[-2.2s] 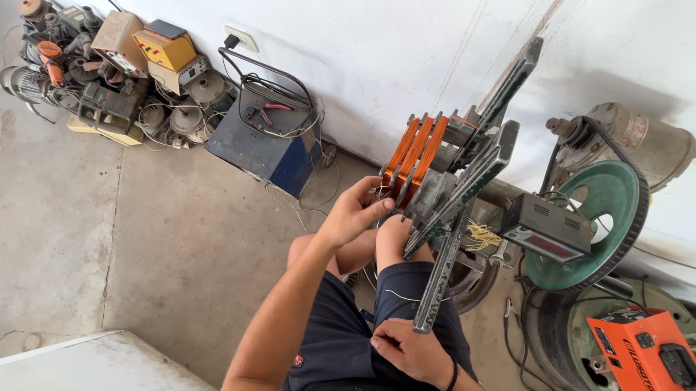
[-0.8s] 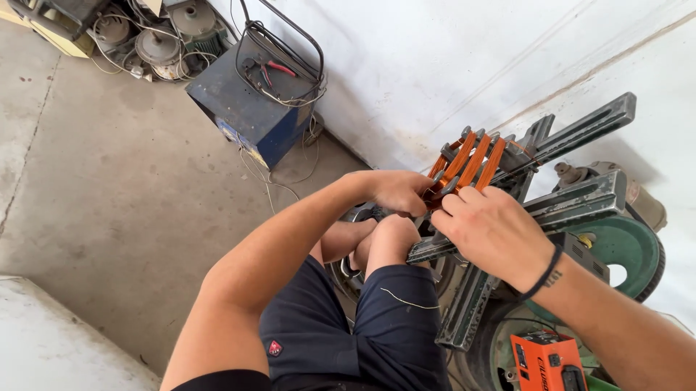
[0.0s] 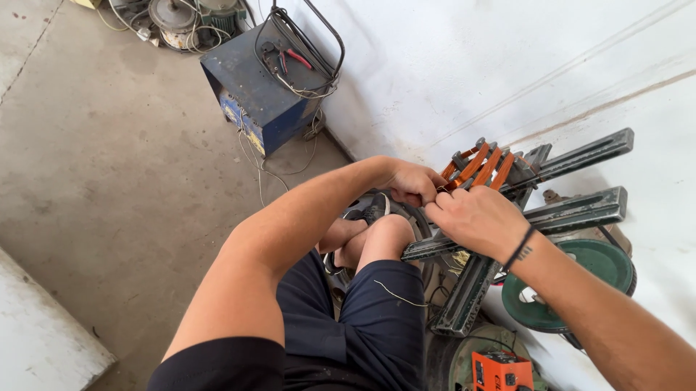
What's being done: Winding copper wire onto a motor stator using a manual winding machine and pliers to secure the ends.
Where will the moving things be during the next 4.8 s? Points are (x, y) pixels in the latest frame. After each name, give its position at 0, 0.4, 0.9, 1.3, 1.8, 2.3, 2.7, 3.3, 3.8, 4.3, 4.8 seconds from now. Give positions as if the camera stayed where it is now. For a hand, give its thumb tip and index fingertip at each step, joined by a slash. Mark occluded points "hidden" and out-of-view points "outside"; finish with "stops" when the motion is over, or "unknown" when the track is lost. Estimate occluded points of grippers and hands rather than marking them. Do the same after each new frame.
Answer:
short pale yellow tie string: (439, 190) (432, 195) (428, 192) (429, 191) (427, 190) (434, 192) (434, 201) (446, 210) (457, 211) (449, 202) (445, 201)
left hand: (430, 204)/(441, 205) (436, 191)/(426, 197) (446, 186)/(432, 191) (448, 182)/(441, 197) (442, 183)/(419, 180) (447, 181)/(430, 190) (419, 206)/(430, 199) (439, 225)/(439, 226) (451, 216)/(458, 212) (441, 212)/(446, 214) (439, 202)/(444, 202)
right hand: (445, 218)/(444, 210) (461, 216)/(450, 211) (458, 229)/(449, 214) (466, 223)/(459, 209) (463, 223)/(464, 215) (452, 214)/(451, 215) (460, 210)/(469, 221) (461, 215)/(468, 226) (465, 219)/(465, 225) (461, 202)/(460, 200) (458, 203)/(460, 210)

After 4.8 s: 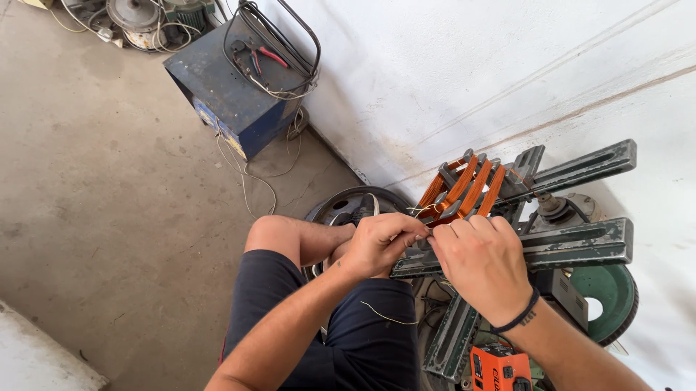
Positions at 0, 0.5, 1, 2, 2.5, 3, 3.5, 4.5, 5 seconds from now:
left hand: (422, 232)/(428, 233) (416, 239)/(425, 242) (425, 225)/(431, 223) (418, 232)/(426, 237) (416, 208)/(421, 209) (435, 245)/(437, 249) (437, 247)/(440, 242) (427, 230)/(424, 228) (424, 251)/(424, 254)
right hand: (443, 233)/(445, 240) (441, 230)/(441, 238) (448, 249)/(455, 260) (434, 228)/(443, 231) (451, 248)/(459, 258) (444, 253)/(459, 263) (442, 251)/(449, 250) (445, 235)/(449, 243) (449, 231)/(450, 235)

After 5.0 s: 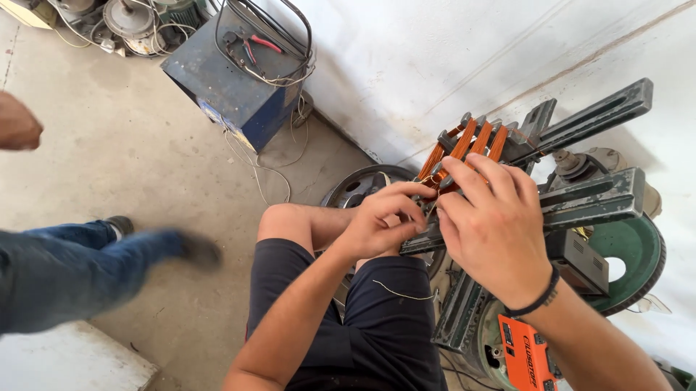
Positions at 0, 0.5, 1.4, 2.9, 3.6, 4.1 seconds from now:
short pale yellow tie string: (432, 206) (436, 200) (425, 191) (433, 179) (441, 191) (428, 194)
left hand: (422, 223)/(422, 226) (430, 211)/(430, 214) (423, 208)/(422, 207) (418, 210)/(432, 208) (397, 203)/(421, 202) (405, 214)/(406, 217)
right hand: (443, 200)/(446, 204) (447, 201)/(451, 206) (436, 192)/(435, 197) (446, 194)/(447, 196) (465, 179)/(466, 186) (447, 242)/(438, 220)

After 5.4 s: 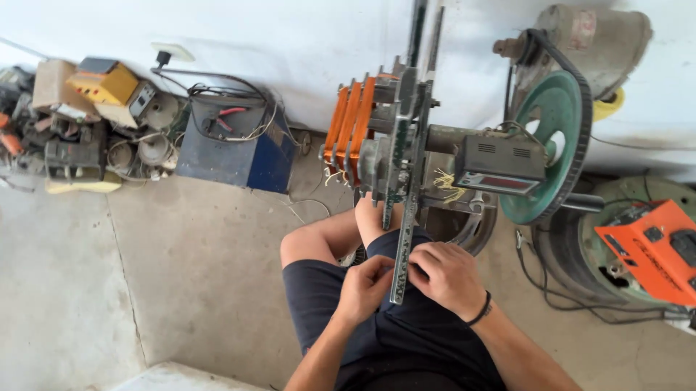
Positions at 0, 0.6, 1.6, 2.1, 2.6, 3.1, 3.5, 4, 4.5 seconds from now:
short pale yellow tie string: (391, 268) (331, 180) (344, 180) (360, 188) (365, 195) (359, 193) (364, 183) (366, 187) (356, 183)
left hand: (397, 268)/(401, 266) (326, 187)/(329, 186) (334, 177)/(335, 176) (354, 194)/(362, 185) (361, 199)/(366, 192) (357, 199)/(361, 190) (333, 201)/(337, 186) (369, 207)/(369, 206) (341, 201)/(351, 200)
right hand: (408, 260)/(409, 262) (375, 242)/(368, 215) (331, 212)/(354, 166) (352, 233)/(357, 185) (430, 225)/(421, 217) (375, 199)/(376, 206) (374, 196)/(386, 210) (372, 195)/(384, 217) (370, 192)/(382, 219)

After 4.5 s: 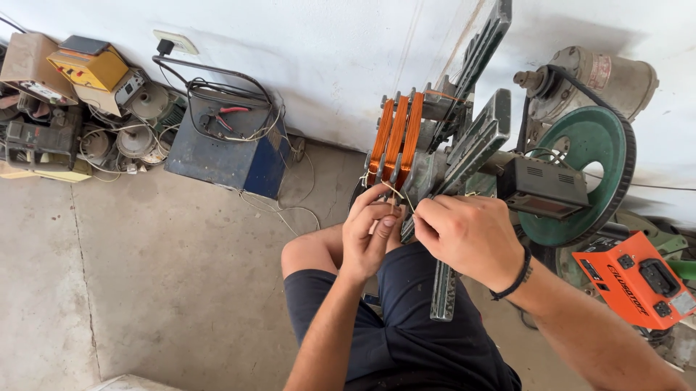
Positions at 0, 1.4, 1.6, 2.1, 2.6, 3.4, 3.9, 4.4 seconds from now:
short pale yellow tie string: (402, 197) (396, 206) (398, 208) (402, 209) (401, 204) (401, 211) (403, 207) (391, 201)
left hand: (389, 214)/(397, 213) (392, 214)/(381, 206) (394, 212)/(388, 208) (401, 209)/(394, 196) (384, 203)/(381, 202) (403, 225)/(396, 227) (405, 214)/(386, 203) (398, 210)/(387, 200)
right hand: (426, 207)/(438, 234) (416, 214)/(426, 233) (418, 213)/(426, 229) (418, 215)/(420, 225) (421, 221)/(425, 231) (416, 219)/(420, 226) (416, 216)/(425, 231) (405, 204)/(405, 211)

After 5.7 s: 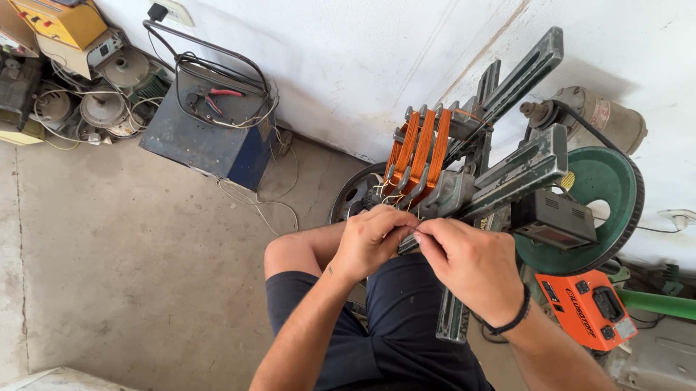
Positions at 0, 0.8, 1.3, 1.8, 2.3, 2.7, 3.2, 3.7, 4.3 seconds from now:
short pale yellow tie string: (415, 224) (407, 213) (403, 205) (401, 206) (413, 212) (416, 206) (416, 207) (418, 217) (404, 212)
left hand: (415, 225)/(417, 223) (408, 223)/(407, 219) (398, 217)/(397, 218) (401, 226)/(403, 225) (400, 223)/(402, 223) (396, 226)/(405, 224) (406, 219)/(408, 220) (417, 224)/(415, 218) (405, 222)/(407, 218)
right hand: (422, 231)/(419, 233) (417, 219)/(419, 235) (417, 212)/(415, 215) (416, 215)/(408, 212) (431, 214)/(435, 228) (443, 203)/(442, 224) (441, 206)/(443, 232) (437, 229)/(438, 245) (425, 217)/(412, 213)

